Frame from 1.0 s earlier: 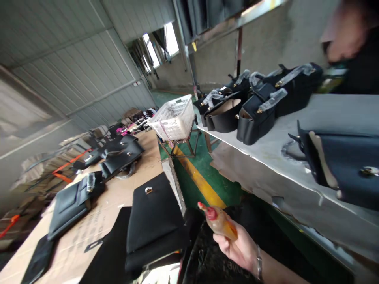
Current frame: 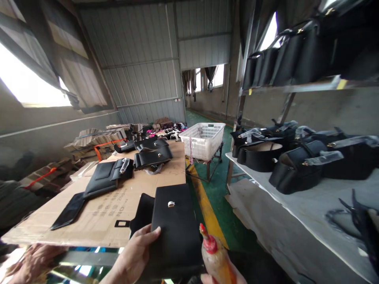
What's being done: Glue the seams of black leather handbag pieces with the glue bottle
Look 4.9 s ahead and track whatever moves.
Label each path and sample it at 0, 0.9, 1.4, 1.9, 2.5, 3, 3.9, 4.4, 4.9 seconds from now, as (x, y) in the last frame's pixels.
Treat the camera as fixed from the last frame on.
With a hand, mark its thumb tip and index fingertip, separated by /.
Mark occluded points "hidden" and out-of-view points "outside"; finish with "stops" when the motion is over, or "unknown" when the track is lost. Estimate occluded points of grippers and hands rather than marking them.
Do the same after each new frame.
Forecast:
glue bottle with red nozzle: hidden (226, 225) (219, 223) (222, 229) (219, 239) (221, 249) (240, 234) (231, 225) (221, 214)
black leather handbag piece with clasp: (174, 226) (166, 206) (167, 204) (169, 205) (169, 204) (170, 203) (169, 175) (165, 195) (167, 197)
left hand: (164, 226)/(164, 225) (153, 207)/(150, 201) (156, 208)/(151, 207) (157, 210)/(150, 207) (157, 210)/(150, 207) (161, 208)/(157, 207) (160, 185)/(157, 182) (162, 209)/(161, 210) (163, 208)/(161, 209)

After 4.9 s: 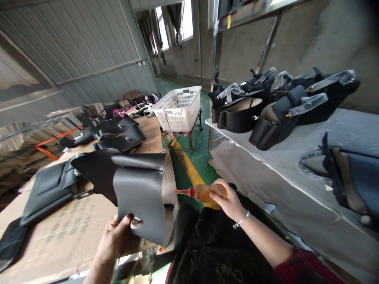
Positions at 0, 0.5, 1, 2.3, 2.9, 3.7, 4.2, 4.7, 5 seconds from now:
glue bottle with red nozzle: (205, 193) (205, 208) (206, 205) (206, 209) (207, 214) (206, 206) (210, 204) (206, 202) (207, 204)
black leather handbag piece with clasp: (139, 196) (141, 197) (141, 196) (143, 196) (144, 195) (143, 194) (138, 194) (133, 218) (135, 213)
left hand: (133, 216)/(134, 214) (135, 216)/(134, 214) (136, 217)/(136, 213) (138, 217)/(136, 215) (137, 216)/(136, 214) (139, 217)/(137, 216) (137, 228)/(134, 222) (130, 249)/(119, 251) (134, 243)/(132, 239)
right hand: (210, 192)/(213, 189) (211, 203)/(213, 199) (211, 203)/(215, 198) (211, 207)/(214, 201) (212, 212)/(215, 208) (212, 206)/(215, 202) (216, 205)/(219, 199) (211, 200)/(214, 196) (211, 202)/(214, 197)

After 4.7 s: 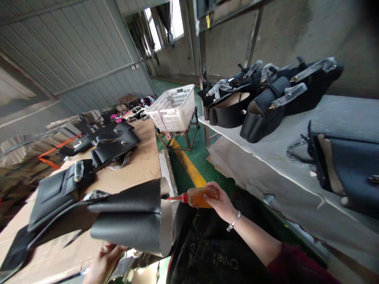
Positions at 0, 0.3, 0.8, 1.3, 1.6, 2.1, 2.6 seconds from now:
glue bottle with red nozzle: (198, 197) (200, 199) (203, 196) (201, 207) (200, 209) (202, 196) (198, 204)
black leather handbag piece with clasp: (130, 217) (130, 213) (130, 211) (130, 212) (131, 211) (136, 211) (134, 212)
left hand: (128, 246)/(118, 248) (130, 240)/(129, 236) (130, 239)/(131, 234) stops
right hand: (202, 195)/(206, 191) (203, 197)/(207, 193) (205, 193)/(209, 189) (207, 204)/(209, 198) (206, 205)/(208, 199) (203, 196)/(209, 192) (202, 202)/(205, 196)

